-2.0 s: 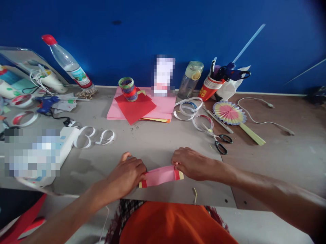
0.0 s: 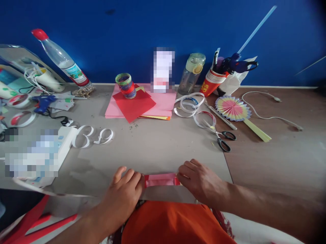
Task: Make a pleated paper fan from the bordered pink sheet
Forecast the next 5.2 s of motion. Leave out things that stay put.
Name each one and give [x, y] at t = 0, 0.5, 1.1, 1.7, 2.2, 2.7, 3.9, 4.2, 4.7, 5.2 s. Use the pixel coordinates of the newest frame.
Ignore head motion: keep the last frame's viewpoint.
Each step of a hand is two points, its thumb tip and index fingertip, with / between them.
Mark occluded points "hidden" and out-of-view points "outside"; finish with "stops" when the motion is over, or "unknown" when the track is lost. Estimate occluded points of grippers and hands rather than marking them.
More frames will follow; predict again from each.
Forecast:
pink paper sheet with red and yellow borders: [161, 180] [161, 180] [161, 180] [154, 143] [158, 162] [159, 163] [158, 159] [158, 160] [157, 159] [159, 165]
left hand: [139, 185]/[144, 184] [142, 177]/[143, 179] [140, 179]/[144, 183] [129, 153]/[135, 156] [138, 168]/[142, 173] [142, 166]/[145, 166] [137, 165]/[141, 167] [137, 165]/[144, 166] [137, 166]/[143, 164] [139, 164]/[142, 170]
right hand: [184, 180]/[183, 183] [182, 175]/[177, 175] [182, 176]/[179, 176] [176, 146]/[176, 150] [175, 163]/[176, 167] [175, 160]/[176, 164] [173, 154]/[174, 154] [174, 155]/[173, 157] [178, 156]/[176, 159] [178, 157]/[178, 160]

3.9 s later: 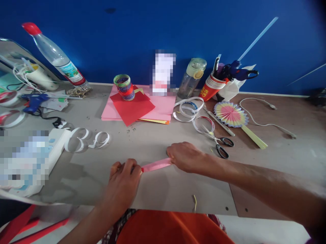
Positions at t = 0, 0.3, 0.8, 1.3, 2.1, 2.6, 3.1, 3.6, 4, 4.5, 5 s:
pink paper sheet with red and yellow borders: [156, 165] [156, 166] [155, 165] [157, 172] [153, 174] [151, 174] [150, 174] [156, 154] [164, 130] [177, 129] [177, 130]
left hand: [134, 171]/[138, 173] [134, 172]/[141, 173] [134, 173]/[141, 170] [137, 171]/[139, 177] [135, 174]/[138, 176] [136, 175]/[137, 179] [135, 176]/[142, 178] [135, 170]/[135, 170] [156, 151]/[154, 150] [168, 147]/[168, 148] [173, 145]/[172, 148]
right hand: [172, 160]/[173, 160] [172, 161]/[171, 163] [176, 162]/[174, 166] [177, 164]/[177, 167] [159, 173]/[156, 169] [153, 168]/[155, 171] [155, 167]/[156, 171] [178, 142]/[166, 140] [171, 148]/[162, 146] [178, 137]/[173, 135] [177, 130]/[177, 134]

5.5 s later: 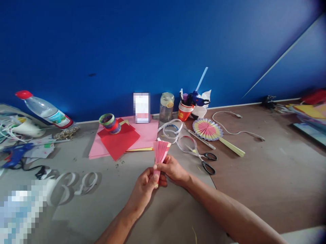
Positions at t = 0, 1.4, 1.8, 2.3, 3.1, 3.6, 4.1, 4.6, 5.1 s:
pink paper sheet with red and yellow borders: [159, 161] [157, 170] [156, 173] [156, 163] [151, 165] [154, 176] [152, 184] stops
left hand: [159, 173]/[162, 174] [159, 172]/[160, 179] [159, 172]/[161, 176] [151, 173]/[154, 179] [141, 171]/[146, 171] [149, 178]/[153, 174] [142, 191]/[146, 193] [143, 191]/[148, 186] [147, 190]/[149, 187]
right hand: [154, 167]/[158, 171] [155, 163]/[153, 161] [154, 161]/[156, 163] [158, 165]/[157, 161] [161, 164]/[159, 157] [158, 178]/[157, 176] [161, 187]/[162, 187] [163, 189]/[164, 188] [160, 187]/[163, 189]

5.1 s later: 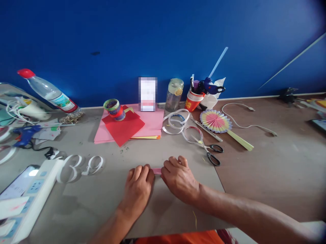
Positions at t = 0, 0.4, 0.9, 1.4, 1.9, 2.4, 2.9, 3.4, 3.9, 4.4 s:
pink paper sheet with red and yellow borders: [157, 171] [157, 171] [160, 171] [155, 169] [158, 173] [158, 172] [160, 173] [160, 173] [159, 173] [162, 178]
left hand: [150, 175]/[153, 172] [152, 174]/[156, 173] [152, 172]/[155, 173] [143, 170]/[146, 171] [147, 176]/[147, 177] [145, 173]/[147, 174] [144, 173]/[147, 174] [146, 172]/[148, 174] [145, 173]/[146, 175] [143, 178]/[143, 180]
right hand: [163, 173]/[167, 176] [161, 173]/[163, 175] [169, 172]/[171, 174] [168, 169]/[169, 173] [168, 172]/[168, 173] [168, 177]/[167, 171] [173, 177]/[172, 172] [173, 171]/[172, 169] [176, 171]/[173, 172] [171, 174]/[169, 173]

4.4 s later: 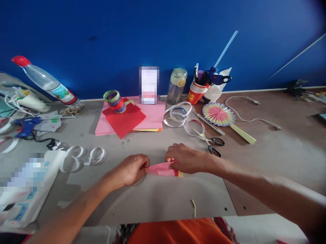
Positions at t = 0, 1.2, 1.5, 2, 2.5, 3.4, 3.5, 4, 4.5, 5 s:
pink paper sheet with red and yellow borders: [162, 169] [154, 169] [156, 170] [160, 170] [162, 169] [160, 170] [160, 170] [161, 170] [158, 182] [151, 168]
left hand: [143, 169]/[144, 171] [151, 168]/[150, 169] [151, 167]/[150, 170] [152, 168]/[150, 171] [152, 169]/[150, 171] [143, 169]/[146, 172] [144, 169]/[145, 172] [143, 174]/[146, 174] [155, 180]/[150, 184] [152, 162]/[150, 168]
right hand: [171, 165]/[169, 164] [158, 169]/[158, 167] [162, 168]/[163, 169] [170, 168]/[170, 170] [175, 167]/[175, 171] [178, 167]/[178, 173] [177, 168]/[178, 173] [177, 161]/[176, 163] [173, 168]/[169, 162] [170, 135]/[162, 142]

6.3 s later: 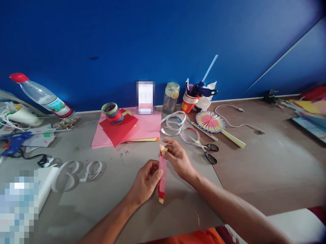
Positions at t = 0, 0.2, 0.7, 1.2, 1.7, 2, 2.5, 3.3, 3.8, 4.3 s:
pink paper sheet with red and yellow borders: [162, 175] [160, 178] [162, 180] [160, 183] [161, 185] [161, 178] [163, 172] [163, 164] [163, 162] [165, 158]
left hand: [163, 168]/[162, 171] [162, 167]/[161, 167] [165, 171]/[165, 174] [165, 171]/[165, 178] [166, 172]/[165, 182] [166, 171]/[167, 183] [168, 175]/[168, 184] [164, 175]/[163, 173] [162, 168]/[160, 171] [166, 172]/[163, 173]
right hand: [162, 153]/[162, 142] [159, 157]/[159, 148] [160, 157]/[158, 154] [158, 157]/[158, 157] [160, 155]/[160, 156] [162, 152]/[162, 154] [164, 148]/[164, 149] [160, 158]/[165, 161] [165, 151]/[164, 156] [166, 148]/[166, 150]

